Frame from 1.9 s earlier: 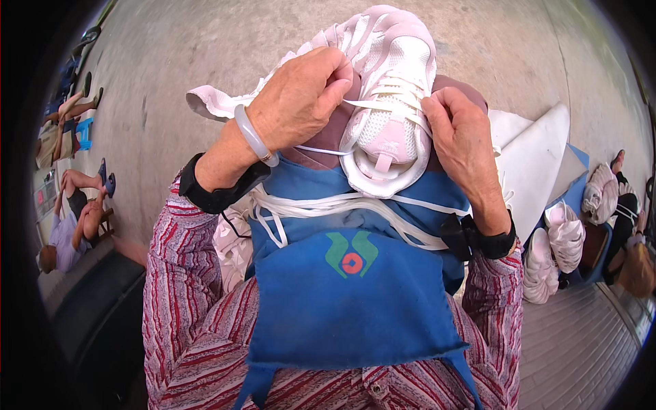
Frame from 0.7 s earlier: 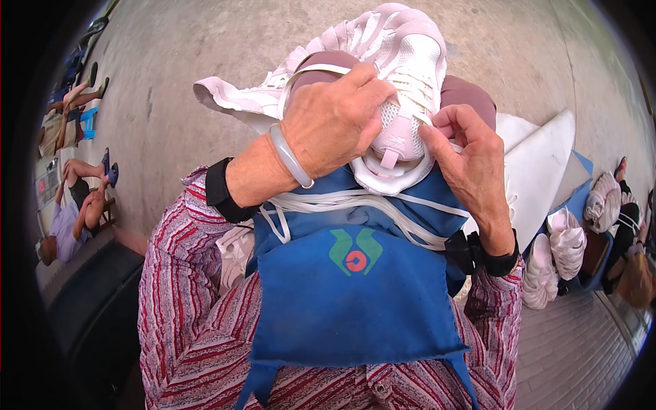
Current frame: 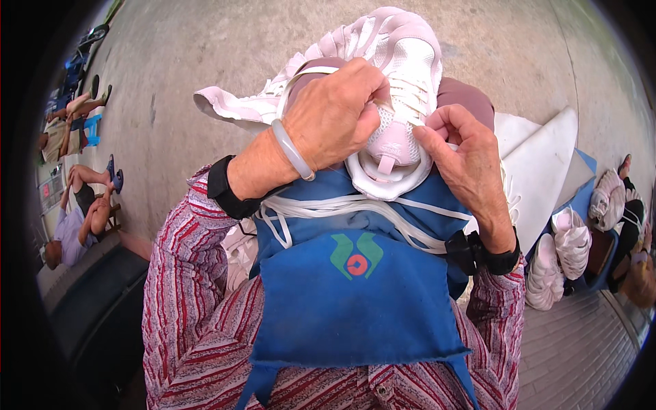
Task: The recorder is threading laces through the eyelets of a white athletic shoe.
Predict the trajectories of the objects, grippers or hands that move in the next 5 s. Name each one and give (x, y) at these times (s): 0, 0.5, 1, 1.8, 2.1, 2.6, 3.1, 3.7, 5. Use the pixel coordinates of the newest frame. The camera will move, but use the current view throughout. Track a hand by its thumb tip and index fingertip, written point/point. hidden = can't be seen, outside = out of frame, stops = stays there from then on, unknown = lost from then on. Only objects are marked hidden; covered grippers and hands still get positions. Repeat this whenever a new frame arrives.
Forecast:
left hand: (368, 105)/(378, 96) (373, 111)/(374, 105) (386, 116)/(385, 111) (322, 73)/(337, 61) (241, 64)/(245, 47) (174, 71)/(177, 59) (347, 122)/(353, 125) (355, 99)/(358, 94) (365, 108)/(361, 104)
right hand: (418, 133)/(430, 132) (419, 136)/(429, 136) (426, 135)/(435, 131) (429, 133)/(440, 147) (463, 134)/(461, 126) (475, 143)/(477, 124) (503, 156)/(496, 146) (463, 171)/(458, 155) (441, 131)/(445, 128)

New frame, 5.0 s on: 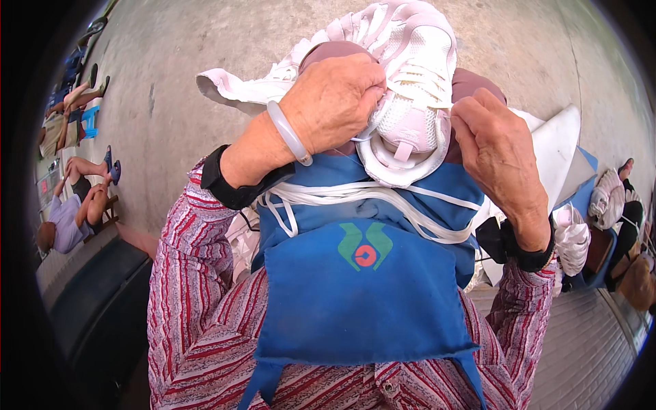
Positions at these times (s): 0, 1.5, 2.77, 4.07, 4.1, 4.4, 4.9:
left hand: (381, 90)/(376, 87) (386, 105)/(385, 82) (382, 112)/(382, 92) (390, 183)/(388, 208) (389, 183)/(387, 207) (430, 230)/(413, 240) (361, 84)/(370, 68)
right hand: (457, 118)/(461, 116) (456, 122)/(454, 115) (421, 123)/(425, 124) (431, 180)/(425, 178) (430, 177)/(425, 175) (419, 163)/(406, 177) (425, 158)/(405, 164)

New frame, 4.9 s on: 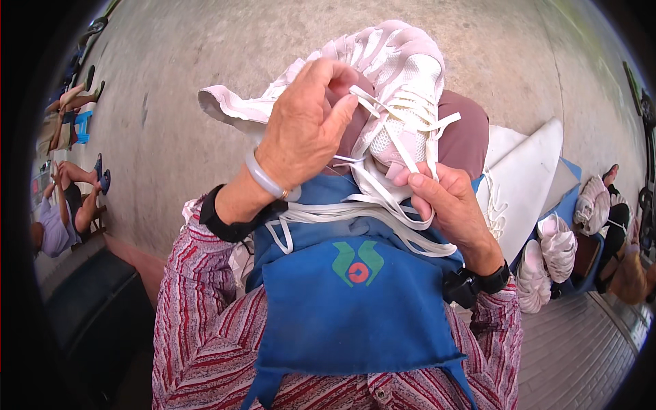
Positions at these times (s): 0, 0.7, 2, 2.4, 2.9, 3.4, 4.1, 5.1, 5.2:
left hand: (354, 109)/(362, 94) (367, 89)/(356, 80) (405, 157)/(405, 161) (397, 183)/(392, 159) (415, 223)/(402, 230) (425, 247)/(401, 239) (412, 243)/(397, 231) (323, 119)/(324, 158) (320, 102)/(326, 140)
right hand: (412, 177)/(394, 183) (428, 180)/(409, 192) (359, 216)/(366, 220) (354, 237)/(364, 225) (418, 185)/(402, 181) (403, 169)/(386, 175) (405, 165)/(391, 156) (429, 172)/(431, 157) (437, 169)/(439, 159)

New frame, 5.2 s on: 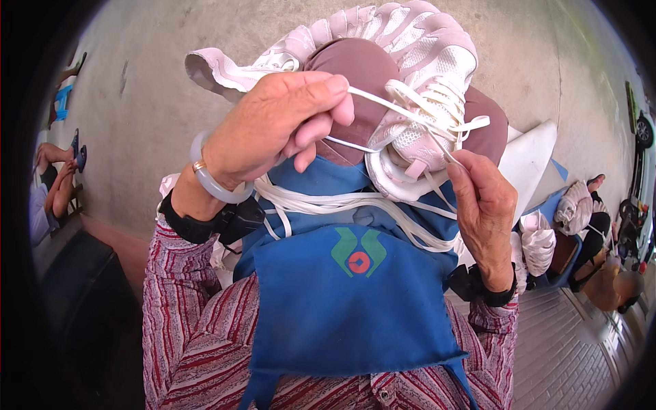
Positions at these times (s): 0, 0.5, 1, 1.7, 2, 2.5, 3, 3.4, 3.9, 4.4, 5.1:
white and pink laced shoe upper: (427, 125) (427, 125) (427, 125) (421, 115) (425, 120) (421, 114) (418, 111) (420, 114) (420, 115) (423, 123) (416, 115)
white flat shoelace: (433, 117) (431, 118) (426, 115) (425, 112) (440, 116) (430, 104) (424, 101) (424, 102) (423, 102) (431, 109) (423, 102)
left hand: (340, 79)/(341, 123) (282, 73)/(284, 101) (257, 68)/(261, 90) (423, 150)/(408, 150) (433, 124)/(427, 116) (430, 142)/(421, 146) (431, 149)/(425, 147) (433, 151)/(429, 149) (427, 148)/(418, 144) (397, 113)/(385, 119) (380, 96)/(376, 109)
right hand: (452, 166)/(454, 155) (477, 160)/(464, 188) (486, 160)/(476, 190) (476, 206)/(465, 191) (462, 199)/(462, 190) (468, 163)/(472, 154) (464, 155)/(469, 154) (456, 152)/(460, 148) (450, 157)/(456, 142) (414, 171)/(425, 169) (412, 153)/(419, 133)

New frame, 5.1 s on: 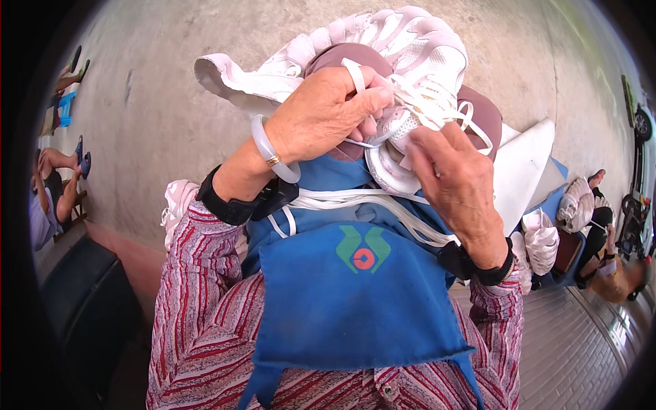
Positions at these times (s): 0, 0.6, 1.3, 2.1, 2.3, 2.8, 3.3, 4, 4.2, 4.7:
white and pink laced shoe upper: (420, 115) (425, 111) (423, 107) (425, 103) (427, 110) (421, 121) (416, 114) (408, 104) (399, 101) (420, 103)
white flat shoelace: (426, 102) (429, 95) (429, 93) (433, 92) (437, 100) (431, 108) (422, 99) (411, 90) (411, 90) (401, 74)
left hand: (388, 97)/(384, 110) (384, 107)/(381, 98) (384, 102)/(378, 93) (392, 97)/(397, 82) (405, 85)/(416, 70) (407, 87)/(408, 80) (378, 72)/(380, 63) (399, 178)/(404, 165) (392, 186)/(406, 158) (397, 175)/(392, 150)
right hand: (418, 150)/(423, 131) (412, 140)/(417, 134) (407, 130)/(409, 122) (402, 123)/(409, 123) (415, 137)/(420, 139) (472, 137)/(475, 139) (462, 105)/(465, 106) (423, 161)/(443, 159) (418, 155)/(434, 148) (437, 140)/(449, 120)

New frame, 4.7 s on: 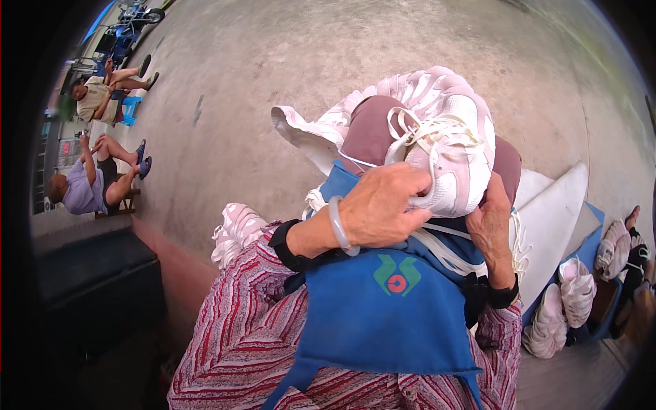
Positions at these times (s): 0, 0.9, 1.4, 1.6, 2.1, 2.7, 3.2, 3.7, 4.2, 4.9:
white and pink laced shoe upper: (449, 156) (331, 143) (334, 136) (331, 145) (336, 159) (340, 160) (319, 137) stops
white flat shoelace: (433, 131) hidden hidden (363, 138) (358, 146) (364, 146) hidden hidden hidden hidden
white and pink unlaced shoe upper: hidden (448, 156) (448, 156) (448, 156) (441, 166) (442, 167) (452, 164) (456, 162) (454, 159) (453, 168)
left hand: (423, 214)/(420, 194) (314, 159)/(323, 158) (297, 121)/(317, 118) (309, 120)/(326, 119) (315, 175)/(316, 167) (322, 162)/(319, 161) (365, 137)/(369, 130) (419, 180)/(455, 146) (418, 180)/(451, 156) (413, 180)/(427, 163)
right hand: (463, 187)/(473, 169) (391, 178)/(389, 147) (394, 181)/(391, 154) (399, 179)/(396, 152) (457, 174)/(457, 152) (461, 177)/(462, 159) (469, 184)/(485, 165) (462, 184)/(475, 176) (457, 183)/(467, 170) (452, 243)/(455, 240)

